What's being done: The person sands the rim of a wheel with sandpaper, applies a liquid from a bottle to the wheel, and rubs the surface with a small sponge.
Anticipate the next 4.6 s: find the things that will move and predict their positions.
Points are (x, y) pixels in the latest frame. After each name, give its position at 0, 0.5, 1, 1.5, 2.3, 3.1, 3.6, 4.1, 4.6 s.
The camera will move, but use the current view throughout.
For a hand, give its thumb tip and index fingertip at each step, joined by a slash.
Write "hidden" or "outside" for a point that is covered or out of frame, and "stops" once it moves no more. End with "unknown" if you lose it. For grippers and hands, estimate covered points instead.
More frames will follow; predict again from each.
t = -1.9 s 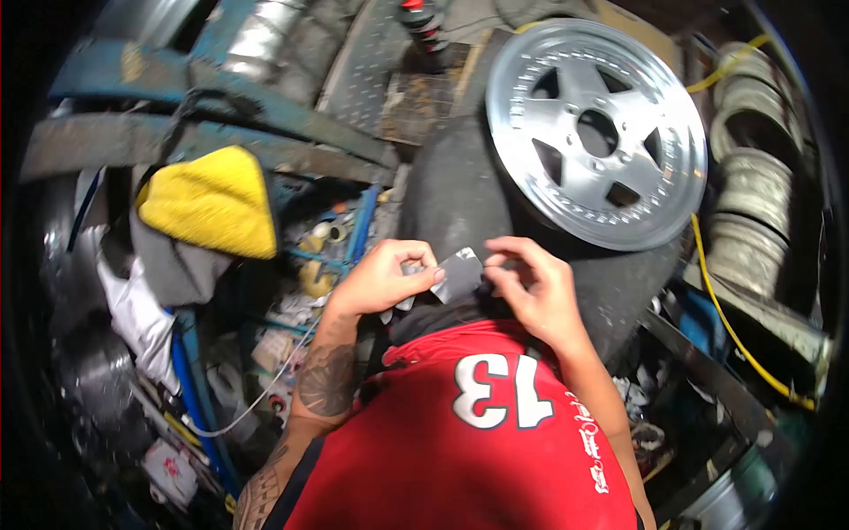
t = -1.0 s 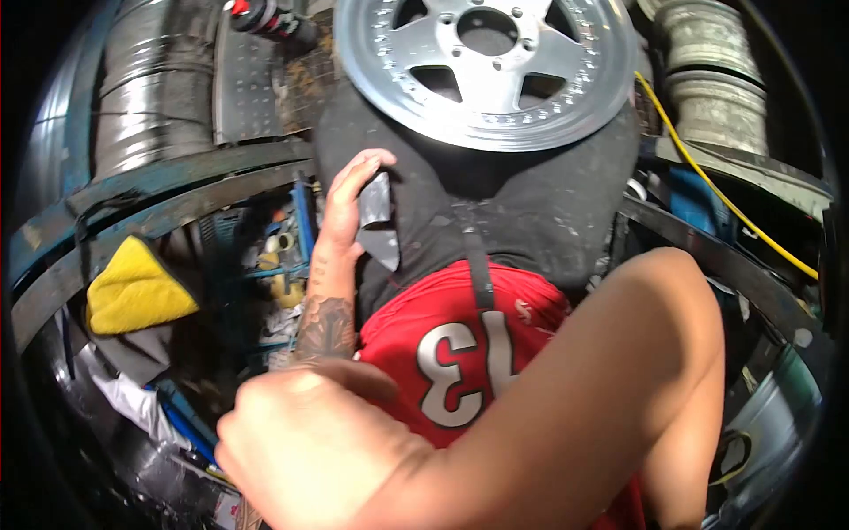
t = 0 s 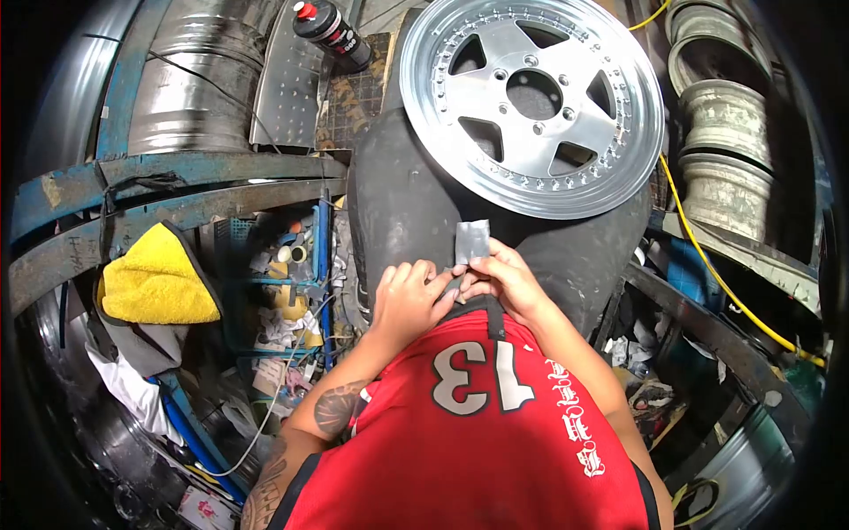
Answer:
silver five-spoke alloy wheel: (533, 95) (533, 95) (535, 95) (509, 151) (509, 143) stops
folded gray sandpaper with yellow backing: (471, 242) (491, 237) (507, 154) (504, 262) (533, 230) (463, 248) (474, 238) (484, 228) (460, 249)
gray sandpaper piece: (451, 286) (457, 285) (395, 48) (361, 168) hidden (367, 247) (379, 237) (369, 243) (386, 232)
left hand: (449, 291)/(451, 265) (458, 293)/(452, 283) (386, 40)/(404, 42) (357, 165)/(368, 160) (465, 296)/(465, 289) (355, 240)/(363, 244) (370, 235)/(377, 237) (354, 251)/(367, 244) (378, 237)/(382, 235)
right hand: (474, 258)/(463, 252) (495, 259)/(483, 247) (500, 179)/(502, 164) (502, 280)/(499, 265) (526, 242)/(540, 241) (461, 249)/(461, 248) (458, 251)/(461, 254) (476, 231)/(479, 234) (462, 257)/(459, 245)

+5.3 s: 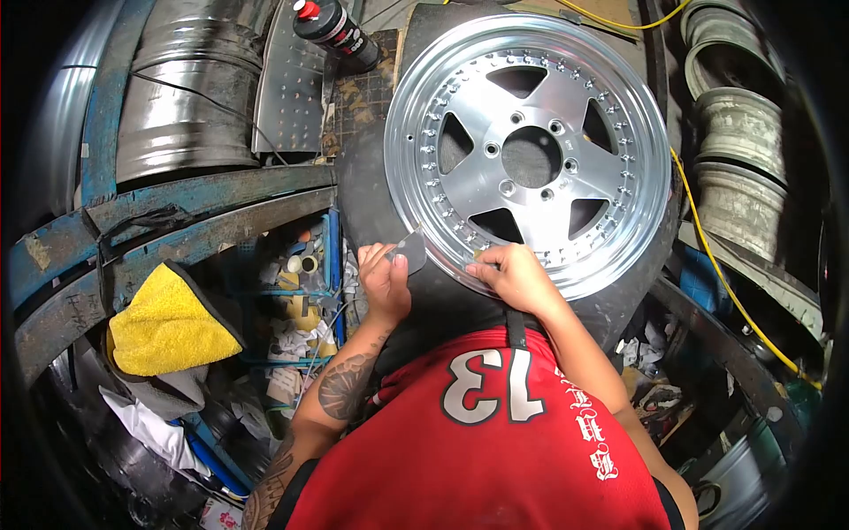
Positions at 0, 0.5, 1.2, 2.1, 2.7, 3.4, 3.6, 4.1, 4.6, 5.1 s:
folded gray sandpaper with yellow backing: (483, 262) (500, 256) (498, 259) (470, 240) (479, 206) (472, 212) (473, 215) (473, 242) (478, 238) (471, 234)
gray sandpaper piece: (409, 253) (383, 263) (413, 60) (476, 34) (473, 57) (469, 84) (479, 93) (470, 87) (472, 89) (489, 103)
left hand: (403, 258)/(404, 256) (374, 270)/(383, 274) (404, 54)/(426, 69) (476, 41)/(466, 67) (488, 68)/(478, 72) (455, 88)/(444, 95) (460, 97)/(452, 103) (454, 93)/(444, 98) (456, 96)/(445, 104) (478, 108)/(464, 114)
right hand: (471, 270)/(476, 268) (490, 262)/(490, 257) (483, 263)/(487, 261) (457, 239)/(461, 238) (474, 216)/(474, 215) (463, 229)/(465, 223) (463, 230)/(463, 218) (471, 253)/(481, 245) (467, 244)/(462, 238) (456, 235)/(456, 242)

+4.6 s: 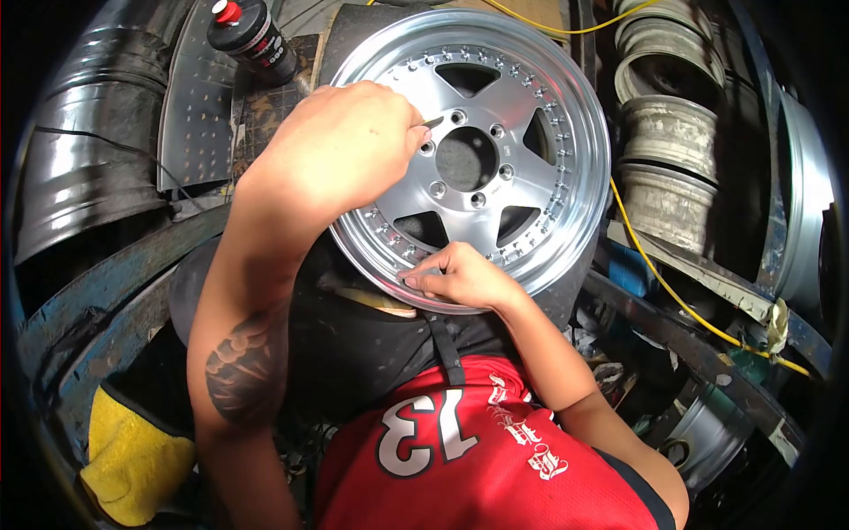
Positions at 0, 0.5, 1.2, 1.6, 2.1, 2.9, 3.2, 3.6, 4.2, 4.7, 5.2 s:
folded gray sandpaper with yellow backing: (424, 276) (416, 273) (429, 282) (419, 279) (478, 232) (462, 246) (430, 275) (414, 275) (412, 272) (408, 276) (421, 285)
gray sandpaper piece: (431, 125) (451, 141) (457, 156) (434, 230) (411, 305) (363, 165) (360, 142) (373, 146) (384, 142) (389, 131) (388, 129)
left hand: (415, 134)/(396, 139) (440, 149)/(417, 151) (433, 169)/(407, 170) (430, 214)/(403, 204) (408, 319)/(391, 307) (367, 172)/(347, 170) (349, 154)/(330, 154) (363, 160)/(353, 147) (372, 153)/(356, 137) (378, 144)/(360, 142) (374, 139)/(357, 135)
right hand: (415, 285)/(405, 276) (402, 277)/(400, 281) (414, 281)/(411, 276) (419, 284)/(402, 281) (478, 227)/(472, 227) (444, 268)/(444, 255) (428, 292)/(431, 276) (418, 287)/(415, 279) (414, 281)/(415, 276) (421, 288)/(413, 284) (436, 291)/(409, 274)

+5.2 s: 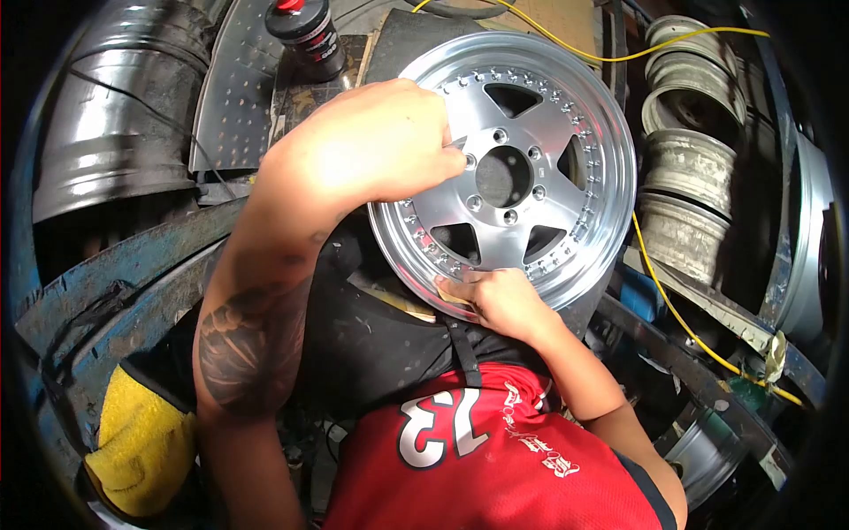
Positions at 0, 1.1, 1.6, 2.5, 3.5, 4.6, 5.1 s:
folded gray sandpaper with yellow backing: (454, 293) (448, 286) (451, 253) (461, 275) (473, 244) (449, 288) (446, 281)
gray sandpaper piece: (458, 144) (465, 150) (453, 251) (445, 257) (445, 184) (444, 150) (441, 150)
left hand: (446, 152)/(425, 145) (450, 159)/(426, 153) (441, 262)/(422, 256) (444, 260)/(429, 258) (439, 195)/(417, 196) (435, 163)/(407, 162) (431, 158)/(403, 162)
right hand: (467, 300)/(442, 281) (457, 292)/(447, 287) (457, 270)/(443, 248) (464, 285)/(452, 272) (471, 275)/(459, 248) (446, 300)/(439, 281) (452, 293)/(443, 285)

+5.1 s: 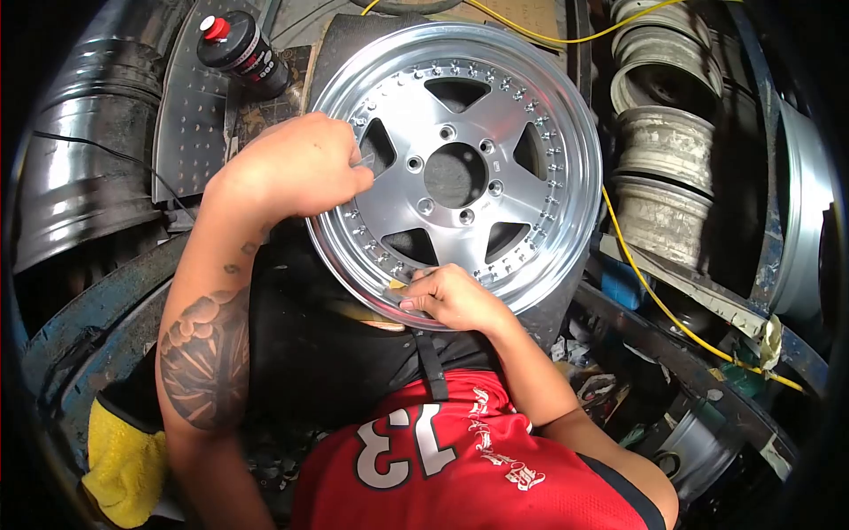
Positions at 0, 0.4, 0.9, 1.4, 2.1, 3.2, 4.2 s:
folded gray sandpaper with yellow backing: (398, 291) (396, 287) (404, 287) (427, 248) (421, 283) (395, 280) (394, 280)
gray sandpaper piece: (365, 162) (375, 172) (383, 179) (386, 232) (386, 301) (382, 253) (396, 249)
left hand: (353, 172)/(329, 179) (363, 181)/(337, 185) (368, 188)/(349, 184) (368, 242)/(349, 242) (384, 321)/(369, 312) (379, 263)/(363, 258) (391, 254)/(368, 252)
right hand: (404, 303)/(395, 296) (408, 302)/(388, 293) (428, 300)/(396, 294) (436, 275)/(419, 257) (427, 294)/(416, 280) (411, 300)/(389, 299) (413, 297)/(389, 298)

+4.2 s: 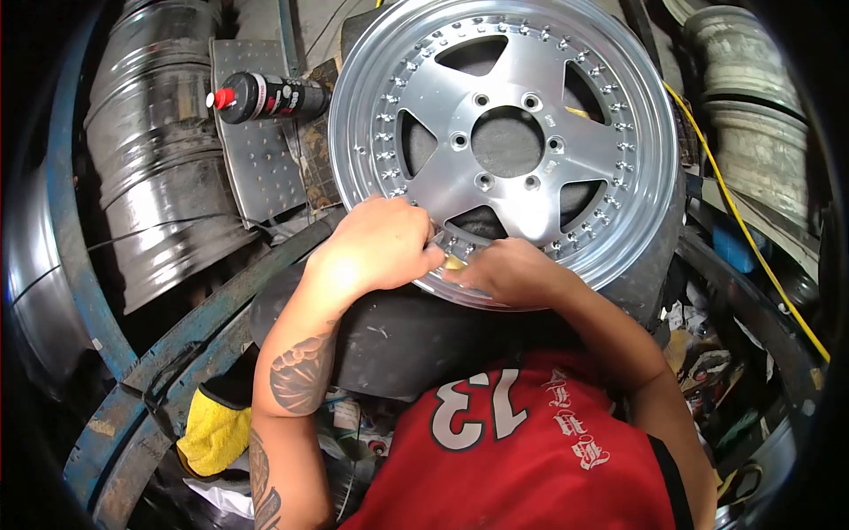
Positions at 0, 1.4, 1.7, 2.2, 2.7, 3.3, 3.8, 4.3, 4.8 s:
folded gray sandpaper with yellow backing: (455, 265) (490, 243) (479, 261) (460, 279) (461, 230) (441, 206) (369, 358) (371, 395) (303, 363)
gray sandpaper piece: (435, 240) hidden hidden (340, 174) (350, 184) (383, 226) (375, 321) (371, 395) (303, 363)
left hand: (428, 247)/(410, 246) (451, 334)/(437, 324) (367, 214)/(355, 218) (337, 187)/(328, 194) (347, 183)/(361, 162) (379, 240)/(377, 213) (287, 343)/(248, 319) (362, 434)/(305, 385) (290, 364)/(292, 337)
right hand: (476, 281)/(454, 283) (483, 247)/(463, 244) (473, 275)/(465, 251) (471, 294)/(469, 285) (469, 244)/(474, 233) (420, 228)/(429, 183) (366, 372)/(356, 356) (387, 407)/(354, 357) (369, 383)/(337, 372)

